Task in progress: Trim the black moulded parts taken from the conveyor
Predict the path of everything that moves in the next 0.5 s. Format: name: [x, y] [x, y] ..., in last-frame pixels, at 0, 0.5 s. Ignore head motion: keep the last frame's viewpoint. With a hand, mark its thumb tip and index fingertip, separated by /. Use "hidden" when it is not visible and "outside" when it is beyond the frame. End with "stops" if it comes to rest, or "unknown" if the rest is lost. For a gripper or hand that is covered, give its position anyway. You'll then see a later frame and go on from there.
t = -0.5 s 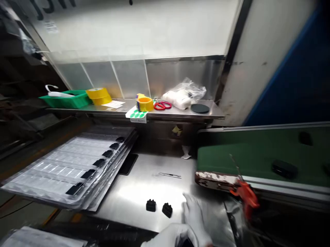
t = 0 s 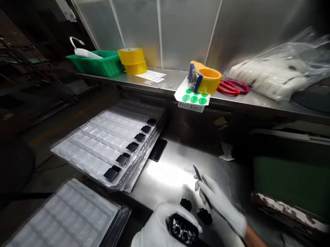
slim metal trimming knife: [201, 183] [205, 244]
black moulded plastic part: [183, 229] [189, 235]
left hand: outside/[192, 225] outside/[201, 236]
right hand: [200, 182]/[196, 187] [207, 234]/[205, 211]

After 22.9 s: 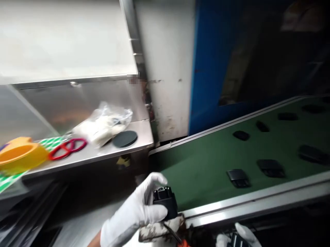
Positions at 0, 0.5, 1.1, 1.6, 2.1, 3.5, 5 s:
black moulded plastic part: [165, 234] outside outside outside outside hidden outside
black moulded plastic part: [165, 203] outside outside outside hidden hidden hidden
left hand: [169, 209]/[165, 187] outside outside outside outside unknown

